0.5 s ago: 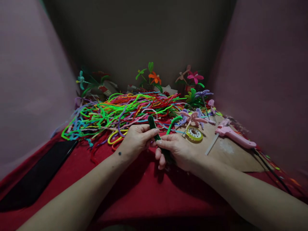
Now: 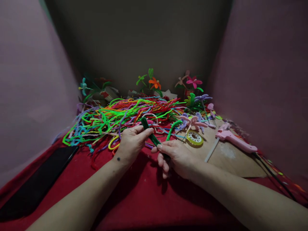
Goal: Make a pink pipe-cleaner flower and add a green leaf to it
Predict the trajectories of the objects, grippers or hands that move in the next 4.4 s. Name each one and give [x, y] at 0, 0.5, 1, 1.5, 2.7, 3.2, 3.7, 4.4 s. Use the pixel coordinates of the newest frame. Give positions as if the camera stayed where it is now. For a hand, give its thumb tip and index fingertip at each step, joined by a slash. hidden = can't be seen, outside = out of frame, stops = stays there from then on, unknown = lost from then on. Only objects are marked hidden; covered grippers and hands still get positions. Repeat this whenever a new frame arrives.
dark green pipe-cleaner leaf: [154, 139] [151, 130] [146, 129] [148, 126] [162, 133] [164, 134] [164, 134] [167, 136]
left hand: [155, 129]/[150, 136] [161, 137]/[155, 144] [156, 132]/[152, 139] [152, 126]/[147, 129] [156, 139]/[156, 144] [159, 140]/[159, 147] [158, 138]/[159, 144] [158, 142]/[162, 142]
right hand: [157, 147]/[153, 153] [158, 144]/[157, 152] [158, 144]/[156, 151] [160, 142]/[159, 149] [164, 136]/[161, 133] [166, 136]/[165, 136] [164, 145]/[161, 149] [167, 146]/[173, 145]

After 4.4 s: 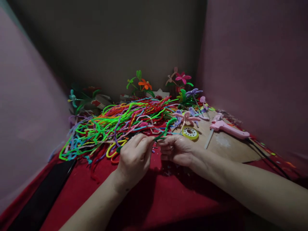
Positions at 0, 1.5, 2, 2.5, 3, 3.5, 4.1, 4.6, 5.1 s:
dark green pipe-cleaner leaf: [160, 136] [143, 126] [143, 131] [146, 134] [150, 140] [152, 144] [151, 147] [152, 135] [144, 131]
left hand: [152, 143]/[156, 142] [155, 137]/[154, 140] [157, 140]/[155, 139] [155, 138]/[155, 139] [148, 132]/[148, 129] [150, 133]/[150, 132] [144, 131]/[144, 131] [157, 141]/[155, 142] [155, 137]/[154, 139]
right hand: [162, 146]/[168, 143] [161, 141]/[159, 152] [154, 146]/[157, 157] [155, 150]/[160, 159] [156, 154]/[157, 161] [153, 150]/[156, 157] [153, 156]/[155, 162] [154, 146]/[157, 155] [159, 138]/[160, 143]

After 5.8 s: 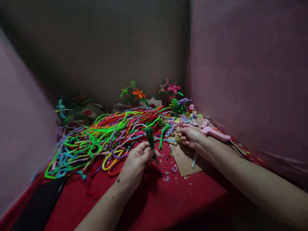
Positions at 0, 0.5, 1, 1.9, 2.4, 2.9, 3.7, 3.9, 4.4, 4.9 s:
dark green pipe-cleaner leaf: [151, 138] [144, 137] [145, 129] [150, 133] [152, 133] [154, 132] [156, 137] [156, 134] [163, 137] [161, 141]
pink pipe-cleaner flower: [182, 124] [186, 125] [159, 128] [158, 127] [161, 127] [164, 128] [165, 130] [165, 127] [162, 128] [165, 127]
yellow tape roll: [180, 143] [176, 145] [158, 162] [158, 152] [164, 155] [169, 157] [169, 158] [168, 157] [170, 162] [165, 158]
left hand: [158, 150]/[157, 148] [155, 148]/[154, 146] [154, 148]/[152, 145] [156, 148]/[153, 148] [155, 149]/[153, 148] [157, 150]/[154, 149] [156, 149]/[151, 148] [155, 148]/[153, 154] [156, 154]/[156, 157] [153, 153]/[156, 152]
right hand: [177, 131]/[180, 128] [178, 134]/[179, 130] [158, 141]/[157, 134] [155, 142]/[155, 139] [155, 150]/[155, 149] [159, 149]/[156, 146] [159, 150]/[156, 149] [159, 150]/[157, 146] [160, 155]/[153, 147] [157, 149]/[155, 142]

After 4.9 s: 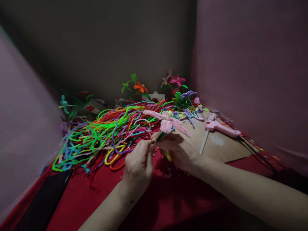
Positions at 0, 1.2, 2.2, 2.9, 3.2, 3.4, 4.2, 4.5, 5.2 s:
dark green pipe-cleaner leaf: [161, 136] [174, 129] [159, 125] [160, 129] [154, 117] [159, 122] [160, 121] [158, 121] [151, 121]
pink pipe-cleaner flower: [167, 121] [167, 119] [170, 123] [167, 120] [152, 110] [158, 111] [156, 110] [163, 114] [159, 116]
yellow tape roll: [167, 155] [170, 155] [169, 153] [173, 154] [158, 144] hidden hidden hidden hidden
left hand: [153, 149]/[157, 147] [160, 150]/[162, 152] [158, 149]/[158, 152] [158, 150]/[160, 159] [149, 139]/[150, 146] [151, 143]/[154, 148] [152, 140]/[154, 148] [151, 144]/[155, 154] [152, 141]/[152, 149]
right hand: [157, 145]/[155, 137] [159, 145]/[156, 138] [157, 143]/[155, 134] [160, 148]/[155, 142] [147, 137]/[144, 135] [153, 144]/[149, 140] [151, 143]/[145, 134] [153, 145]/[146, 139] [151, 141]/[146, 137]

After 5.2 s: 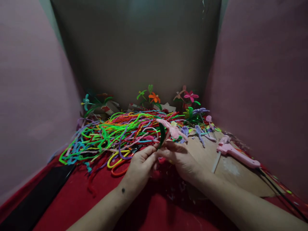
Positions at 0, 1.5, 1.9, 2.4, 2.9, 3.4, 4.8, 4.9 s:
dark green pipe-cleaner leaf: [162, 132] [171, 133] [174, 133] [173, 133] [171, 134] [164, 130] stops
pink pipe-cleaner flower: [172, 128] [172, 124] [173, 123] [172, 122] [179, 132] [175, 125] [170, 122] [169, 121]
left hand: [160, 153]/[159, 161] [161, 151]/[158, 158] [161, 152]/[161, 160] [161, 154]/[161, 154] [157, 156]/[160, 156] [161, 152]/[156, 161] [162, 150]/[158, 159] [162, 150]/[158, 158]

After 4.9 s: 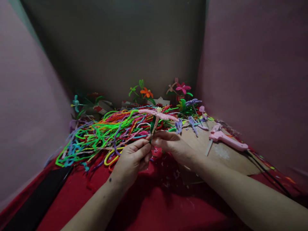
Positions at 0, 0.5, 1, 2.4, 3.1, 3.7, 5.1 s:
dark green pipe-cleaner leaf: [153, 125] [159, 127] [162, 126] [161, 125] [165, 124] [164, 125] [161, 132]
pink pipe-cleaner flower: [158, 115] [159, 115] [161, 115] [162, 117] [161, 115] [162, 116] [165, 124]
left hand: [153, 143]/[150, 151] [152, 148]/[153, 153] [154, 147]/[155, 154] [153, 145]/[152, 150] [152, 144]/[153, 150] [154, 145]/[155, 152] [146, 154]/[153, 149]

